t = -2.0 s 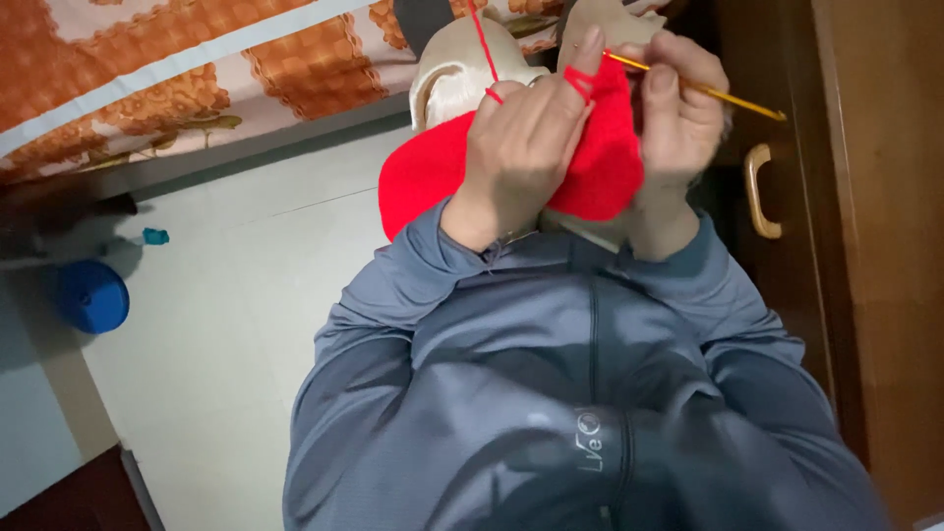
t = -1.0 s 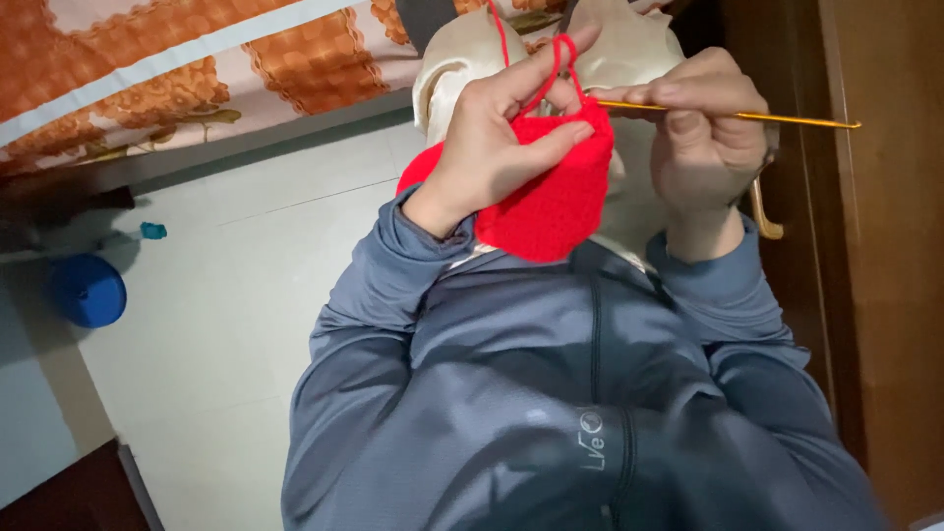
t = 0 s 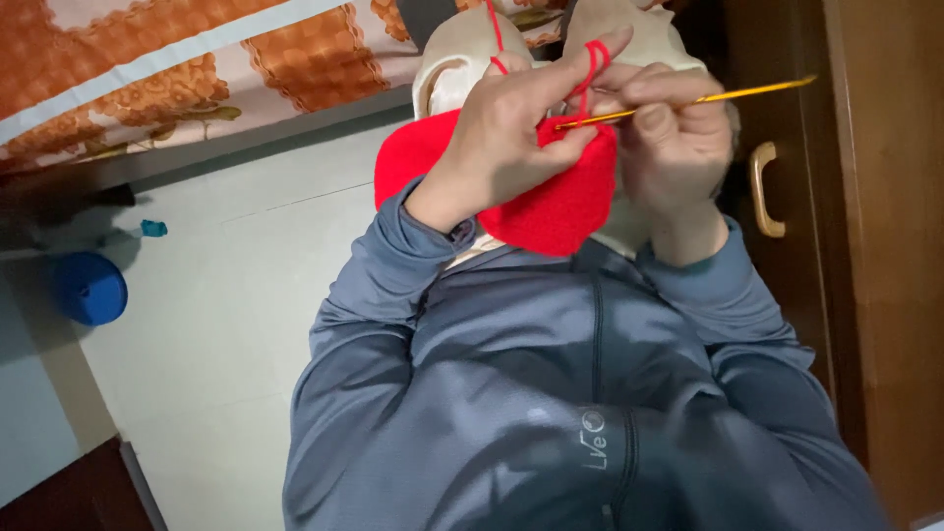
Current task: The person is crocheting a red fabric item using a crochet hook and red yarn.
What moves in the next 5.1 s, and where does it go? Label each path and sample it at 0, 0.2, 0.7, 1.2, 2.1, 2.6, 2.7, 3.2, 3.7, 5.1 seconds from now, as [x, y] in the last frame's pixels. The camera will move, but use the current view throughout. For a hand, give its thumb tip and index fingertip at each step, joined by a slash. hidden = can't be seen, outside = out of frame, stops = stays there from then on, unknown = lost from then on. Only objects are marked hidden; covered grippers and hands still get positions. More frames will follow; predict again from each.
gold crochet hook: [687, 102] [693, 102] [710, 65] [705, 74] [713, 98] [649, 166] [643, 159] [731, 155] [733, 93] [691, 97]
red crocheted fabric piece: [516, 180] [521, 180] [533, 174] [512, 178] [510, 173] [538, 167] [556, 172] [536, 182] [516, 175] [524, 176]
red yarn strand: [593, 62] [595, 56] [575, 63] [585, 67] [587, 70] [546, 45] [551, 44] [574, 54] [573, 68] [558, 40]
left hand: [585, 124]/[619, 41] [596, 120]/[620, 28] [576, 131]/[600, 41] [565, 117]/[607, 44] [568, 105]/[608, 46] [595, 107]/[567, 6] [597, 111]/[576, 15] [568, 123]/[603, 33] [562, 106]/[597, 65] [610, 119]/outside
right hand: [649, 113]/[635, 97] [647, 105]/[639, 84] [677, 66]/[670, 47] [671, 79]/[661, 55] [658, 90]/[650, 81] [617, 120]/[614, 110] [607, 129]/[628, 107] [684, 137]/[663, 124] [694, 90]/[680, 89] [653, 91]/[650, 85]

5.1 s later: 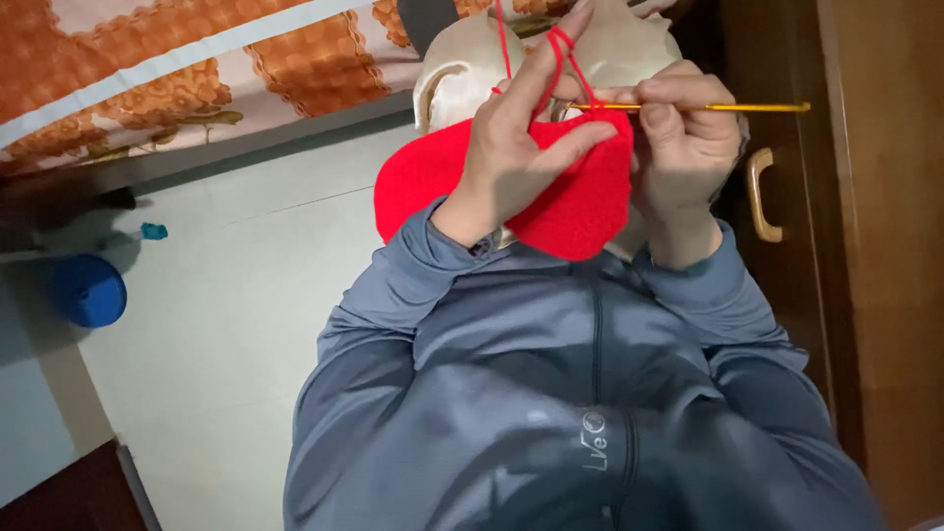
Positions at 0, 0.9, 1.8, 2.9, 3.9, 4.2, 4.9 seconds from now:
gold crochet hook: [687, 106] [670, 59] [727, 123] [679, 87] [693, 75] [708, 85] [675, 150]
red crocheted fabric piece: [524, 183] [539, 141] [518, 187] [513, 170] stops
red yarn strand: [558, 50] [564, 80] [542, 43] [582, 40] [565, 61] [571, 64] [583, 70]
left hand: [608, 128]/[578, 11] [589, 73]/[579, 35] [584, 126]/[568, 9] [586, 103]/[590, 20] [560, 114]/[583, 40] [565, 107]/[589, 39] [572, 93]/[597, 43]
right hand: [651, 100]/[648, 94] [671, 52]/[678, 10] [679, 118]/[659, 111] [646, 87]/[634, 73] [661, 76]/[661, 63] [667, 80]/[666, 72] [626, 114]/[619, 109]

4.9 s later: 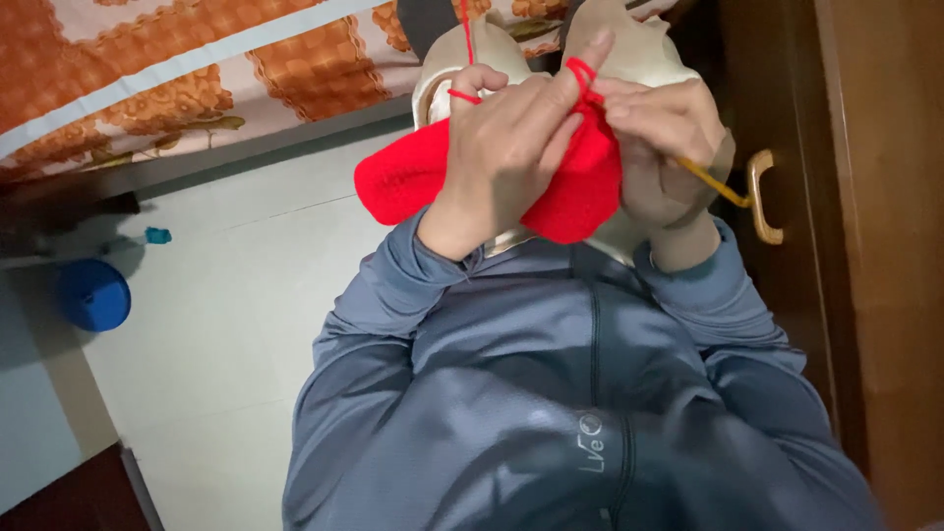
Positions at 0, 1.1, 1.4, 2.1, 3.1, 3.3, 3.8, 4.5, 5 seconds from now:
gold crochet hook: [673, 153] [706, 148] [700, 102] [694, 141] [702, 140] [708, 145] [682, 63] [709, 118] [736, 121]
red crocheted fabric piece: [510, 174] [511, 179] [511, 173] [527, 176] [548, 176] [559, 174] [575, 145] [551, 181] [513, 201]
red yarn strand: [580, 74] [556, 65] [558, 70] [580, 68] [565, 73] [579, 89] [575, 56] [564, 66] [589, 95]
left hand: [569, 97]/[593, 47] [546, 119]/[581, 50] [546, 115]/[586, 61] [603, 125]/[607, 59] [591, 142]/[598, 50] [610, 123]/[611, 63] [600, 120]/[584, 43] [596, 130]/[587, 31] [560, 159]/[617, 82]
right hand: [623, 118]/[615, 113] [666, 138]/[645, 128] [672, 92]/[667, 95] [650, 130]/[637, 116] [668, 118]/[661, 112] [673, 128]/[671, 115] [694, 63]/[698, 34] [680, 116]/[673, 104] [689, 119]/[664, 119]

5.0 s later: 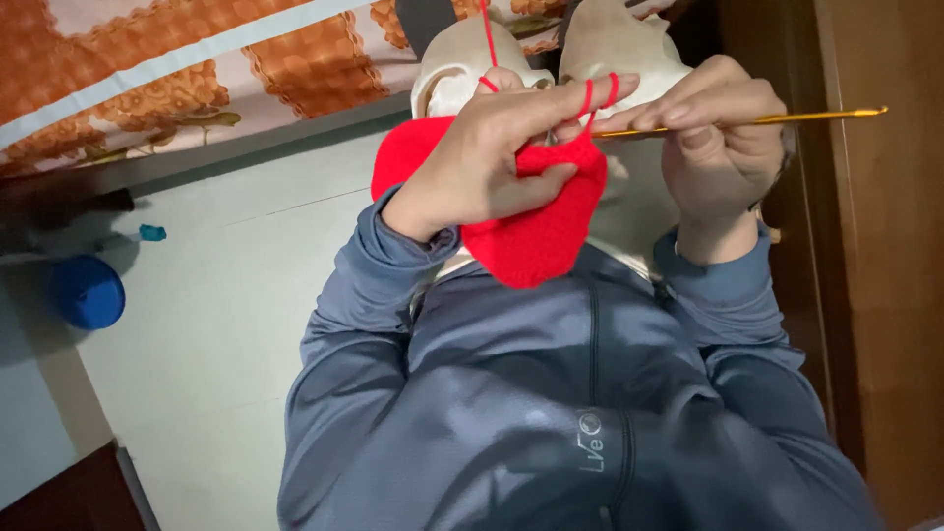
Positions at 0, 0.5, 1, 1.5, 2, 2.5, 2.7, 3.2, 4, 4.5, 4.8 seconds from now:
gold crochet hook: [737, 122] [737, 124] [718, 123] [725, 120] [710, 132] [718, 118] [718, 123] [713, 141] [706, 161] [670, 68] [614, 56]
red crocheted fabric piece: [513, 201] [506, 204] [516, 197] [515, 197] [512, 192] [510, 193] [509, 193] [510, 193] [508, 194] [504, 189] [503, 171]
red yarn strand: [590, 94] [589, 92] [585, 78] [580, 76] [574, 70] [578, 72] [578, 75] [577, 75] [578, 78] [585, 68] [567, 61]
left hand: [560, 159]/[619, 82] [563, 166]/[624, 90] [573, 150]/[617, 55] [572, 147]/[610, 52] [586, 133]/[600, 49] [593, 129]/[601, 49] [593, 130]/[602, 50] [591, 132]/[602, 52] [588, 131]/[599, 60] [582, 125]/[597, 49] [563, 105]/[577, 44]
right hand: [690, 119]/[665, 120] [683, 129]/[668, 124] [686, 121]/[680, 115] [699, 116]/[688, 108] [672, 122]/[655, 117] [688, 114]/[675, 104] [684, 118]/[674, 109] [674, 132]/[654, 123] [658, 154]/[636, 148] [628, 83]/[610, 88] [598, 66]/[585, 69]

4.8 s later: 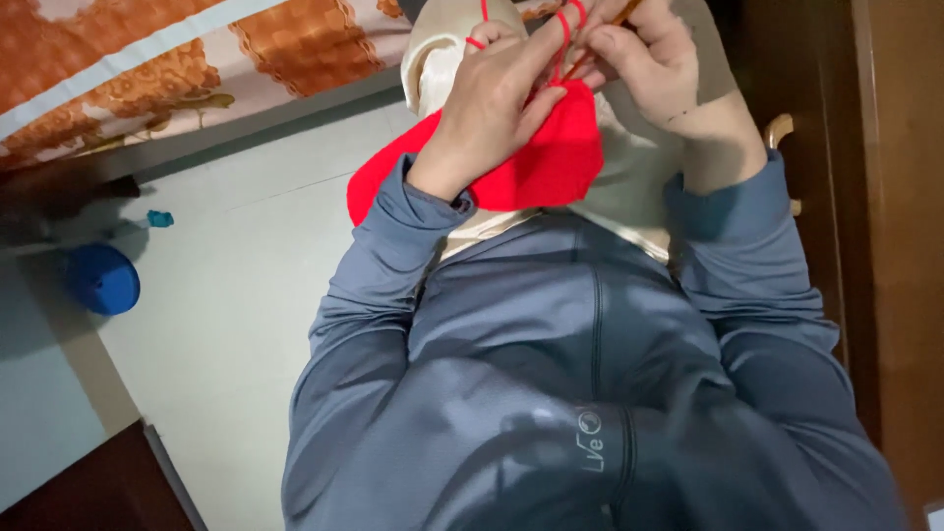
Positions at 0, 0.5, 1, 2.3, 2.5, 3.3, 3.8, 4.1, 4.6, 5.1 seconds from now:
gold crochet hook: [617, 21] [596, 36] [601, 46] [608, 54] [609, 55] [633, 60] [655, 59] [666, 72] [664, 127] [601, 105]
red crocheted fabric piece: [499, 153] [496, 156] [496, 159] [491, 163] [491, 165] [488, 167] [483, 171] [482, 171] stops
red yarn strand: [565, 30] [555, 37] [557, 34] [525, 40] [525, 45] [446, 51] stops
left hand: [562, 78]/[574, 10] [543, 82]/[559, 21] [551, 94]/[562, 23] [555, 90]/[532, 23] [556, 89]/[532, 24] [557, 114]/[545, 61] [553, 113]/[546, 107] [550, 113]/[544, 105] [549, 105]/[542, 106] [534, 93]/[535, 98]
right hand: [600, 33]/[585, 37] [571, 51]/[557, 57] [582, 53]/[574, 51] [595, 49]/[582, 50] [591, 52]/[580, 50] [610, 59]/[601, 53] [629, 60]/[618, 52] [631, 73]/[615, 62] [629, 91]/[600, 81] [564, 94]/[562, 86]

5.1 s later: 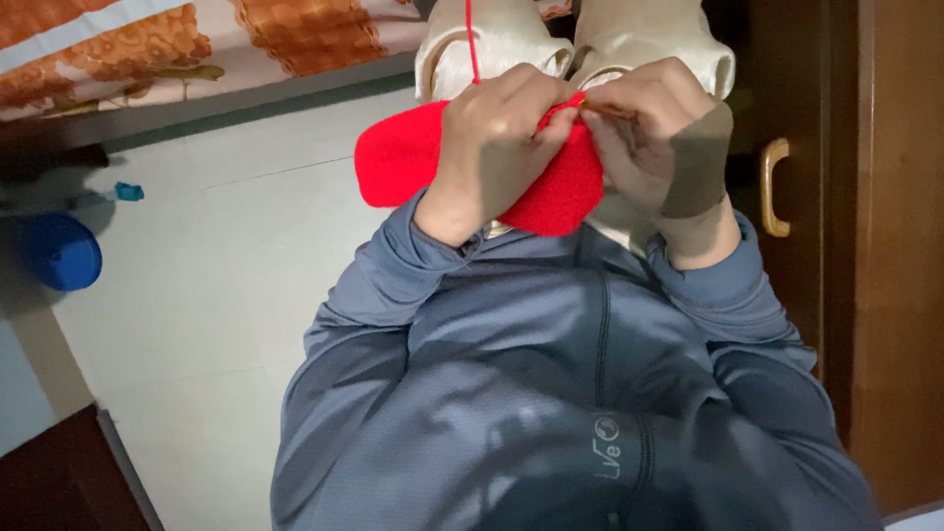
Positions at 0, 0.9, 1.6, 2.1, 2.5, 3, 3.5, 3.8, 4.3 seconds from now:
gold crochet hook: [631, 117] [619, 108] [635, 95] [654, 82] [656, 81] [655, 81] [651, 84] [651, 86] [649, 105]
red crocheted fabric piece: [499, 165] [500, 158] [500, 154] [504, 152] [513, 150] [500, 147] [507, 152] [505, 156] [509, 172]
red yarn strand: [472, 44] [485, 42] [484, 40] [467, 26] [405, 11] [444, 95] [561, 90] [502, 32] [502, 32]
left hand: [562, 98]/[563, 103] [570, 103]/[577, 103] [576, 106]/[575, 99] [563, 96]/[550, 94] [515, 46]/[491, 57] outside/[308, 34] [523, 72]/[517, 21] [591, 100]/[595, 95] [584, 106]/[596, 105]
right hand: [596, 103]/[594, 94] [610, 104]/[610, 109] [614, 99]/[614, 99] [622, 88]/[626, 97] [626, 88]/[627, 94] [627, 89]/[630, 98] [621, 90]/[626, 98] [623, 93]/[625, 101] [613, 112]/[607, 92]

